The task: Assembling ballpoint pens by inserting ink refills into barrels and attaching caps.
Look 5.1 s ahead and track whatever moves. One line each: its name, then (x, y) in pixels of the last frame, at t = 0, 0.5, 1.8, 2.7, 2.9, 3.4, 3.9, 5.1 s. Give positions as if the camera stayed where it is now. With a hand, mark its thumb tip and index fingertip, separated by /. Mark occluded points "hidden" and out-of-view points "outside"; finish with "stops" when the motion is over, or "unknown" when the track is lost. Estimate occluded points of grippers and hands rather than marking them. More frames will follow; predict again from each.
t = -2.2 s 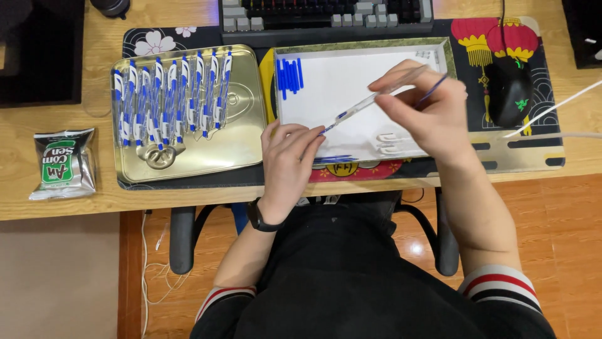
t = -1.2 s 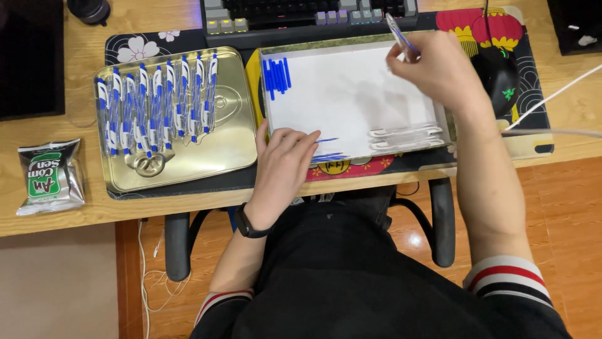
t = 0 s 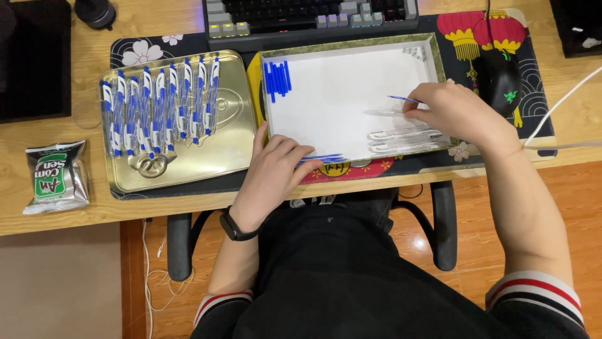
thin blue ink refill: (410, 100) (444, 85) (500, 69) stops
clear ballpoint pen with white clip: (213, 89) (213, 89) (224, 111) (218, 118) (243, 117) (220, 121) (179, 145) (264, 137)
left hand: (321, 167)/(311, 153) (318, 165)/(310, 148) (230, 130)/(218, 122) (235, 131)/(213, 103) (239, 125)/(248, 108) (232, 130)/(231, 106) (172, 142)/(163, 107) (269, 142)/(261, 127)
right hand: (409, 114)/(410, 114) (440, 90)/(430, 84) (483, 78)/(510, 48) (482, 76)/(505, 49) (482, 76)/(504, 49) (482, 76)/(507, 52) (482, 78)/(513, 46) (482, 77)/(504, 48)

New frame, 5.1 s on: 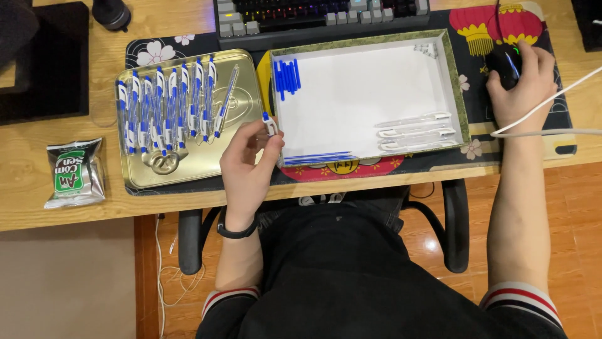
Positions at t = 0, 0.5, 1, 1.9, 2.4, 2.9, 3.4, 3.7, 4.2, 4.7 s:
thin blue ink refill: (513, 65) (514, 67) (512, 73) (497, 69) (505, 62) (500, 65) (499, 66) (498, 66) (518, 65) (522, 66)
black computer mouse: (505, 73) (507, 73) (508, 73) (498, 68) (500, 63) (494, 64) (492, 64) (491, 64) (518, 68) (521, 71)
left hand: (278, 139)/(270, 124) (276, 138)/(280, 127) (281, 141)/(281, 130) (278, 139)/(276, 130) (276, 141)/(273, 129) (273, 141)/(267, 130) (275, 141)/(270, 131) (277, 141)/(274, 129) (265, 138)/(253, 125) (269, 141)/(263, 128)
right hand: (497, 73)/(520, 43) (497, 71)/(522, 43) (500, 74)/(517, 45) (488, 66)/(503, 39) (494, 59)/(507, 36) (488, 60)/(498, 38) (484, 61)/(493, 38) (483, 61)/(494, 39) (511, 62)/(529, 41) (532, 53)/(544, 35)

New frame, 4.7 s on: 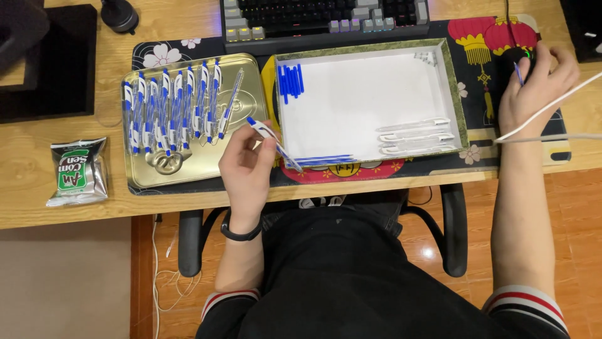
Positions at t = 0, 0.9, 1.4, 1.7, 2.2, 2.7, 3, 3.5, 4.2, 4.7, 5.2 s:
thin blue ink refill: (518, 73) (395, 182) (391, 192) (407, 190) (403, 174) (448, 138) (374, 93) (348, 75) (510, 55) (514, 69) (511, 68)
clear ballpoint pen with white clip: (275, 144) (345, 159) (351, 169) (359, 184) (364, 181) (376, 191) (376, 189) (376, 188) (371, 189) (357, 183) (301, 156)
short blue pen plunger: hidden hidden hidden hidden (374, 173) (395, 143) (365, 88) (329, 76) (319, 82) stops
left hand: (274, 140)/(268, 128) (343, 162)/(341, 146) (355, 174)/(350, 158) (365, 190)/(361, 171) (370, 188)/(367, 170) (377, 198)/(384, 186) (375, 196)/(381, 185) (375, 197)/(382, 183) (373, 199)/(381, 185) (364, 188)/(375, 162) (319, 140)/(324, 141)
right hand: (528, 61)/(539, 45) (357, 167)/(352, 164) (358, 176)/(356, 172) (366, 189)/(365, 190) (381, 169)/(370, 161) (406, 134)/(399, 130) (369, 104)/(361, 93) (346, 85)/(335, 53) (508, 57)/(518, 41) (500, 75)/(524, 55) (504, 71)/(529, 47)

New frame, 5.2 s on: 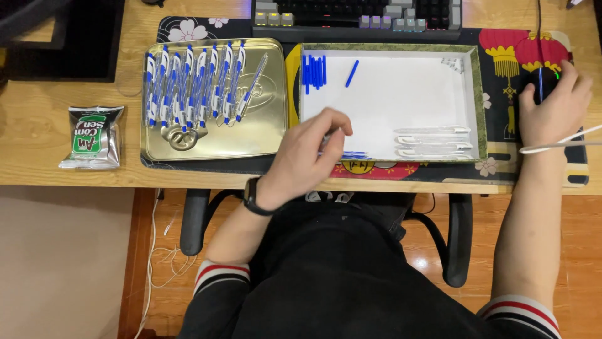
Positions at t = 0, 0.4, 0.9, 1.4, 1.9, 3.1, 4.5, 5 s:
clear ballpoint pen with white clip: (325, 146) (309, 91) (320, 85) (342, 87) (333, 90) (297, 86) (297, 99) (329, 119)
short blue pen plunger: (352, 73) (369, 70) (384, 67) (396, 64) hidden (329, 64) hidden hidden
left hand: (346, 132)/(349, 134) (351, 78)/(351, 79) (347, 82)/(355, 92) (383, 74)/(379, 75) (383, 69)/(391, 52) (318, 83)/(325, 97) (352, 100)/(373, 78) (336, 85)/(338, 88)

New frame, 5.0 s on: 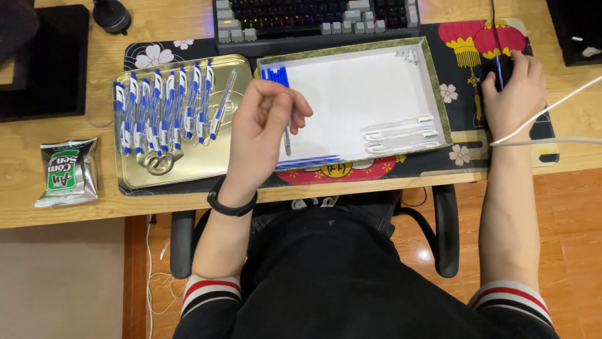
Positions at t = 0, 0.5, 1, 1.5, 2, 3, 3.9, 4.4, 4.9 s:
thin blue ink refill: (499, 72) (502, 69) (503, 67) (503, 68) (486, 72) (486, 75) hidden hidden hidden
clear ballpoint pen with white clip: (286, 132) (296, 132) (323, 91) (327, 80) (329, 91) (315, 64) (405, 73) (373, 87) (411, 41)
thin blue ink refill: hidden hidden hidden hidden hidden hidden (343, 118) (320, 122) (319, 156)
black computer mouse: (502, 81) (502, 79) (503, 78) (497, 77) (481, 80) (487, 80) (475, 75) stops
left hand: (286, 99)/(292, 101) (284, 113)/(287, 107) (276, 119)/(275, 106) (282, 109)/(287, 96) (276, 111)/(287, 104) (279, 119)/(283, 102) (329, 132)/(334, 118) (318, 130)/(323, 120) (321, 160)/(310, 162)
right hand: (494, 74)/(514, 53) (494, 71)/(512, 50) (492, 71)/(516, 58) (488, 72)/(508, 48) (470, 74)/(476, 57) (476, 69)/(479, 52) (392, 73)/(379, 80) (352, 98)/(349, 100) (410, 56)/(432, 63)

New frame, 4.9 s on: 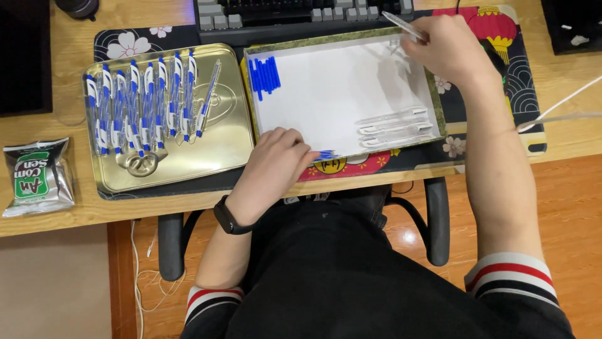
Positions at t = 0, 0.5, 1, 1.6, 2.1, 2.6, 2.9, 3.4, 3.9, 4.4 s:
thin blue ink refill: hidden hidden hidden hidden hidden hidden hidden hidden (446, 102) (471, 86)
clear ballpoint pen with white clip: (406, 27) (410, 61) (404, 76) (392, 105) (392, 113) stops
blue and white ballpoint pen: (208, 98) (208, 98) (208, 98) (210, 89) (202, 98) (190, 94) (163, 123) (178, 121) (194, 121) (231, 128)
thin blue ink refill: (315, 152) (314, 151) (300, 154) hidden hidden hidden hidden hidden hidden hidden
black computer mouse: (489, 58) (489, 58) (489, 58) (489, 58) (489, 58) (503, 54) (511, 59) (511, 64) stops
left hand: (317, 155)/(305, 157) (317, 166)/(305, 162) (269, 129)/(266, 115) (223, 113)/(213, 102) (201, 109)/(195, 95) (174, 101)/(152, 82) (130, 113)/(158, 113) (157, 112)/(171, 95) (181, 111)/(189, 93) (217, 117)/(225, 109)
right hand: (408, 45)/(431, 52) (415, 89)/(404, 63) (392, 83)/(402, 71) (380, 114)/(379, 105) (446, 66)/(449, 58) (488, 57)/(504, 28) (498, 60)/(514, 35) (469, 79)/(468, 70) (456, 116)/(449, 106) (471, 110)/(474, 96)

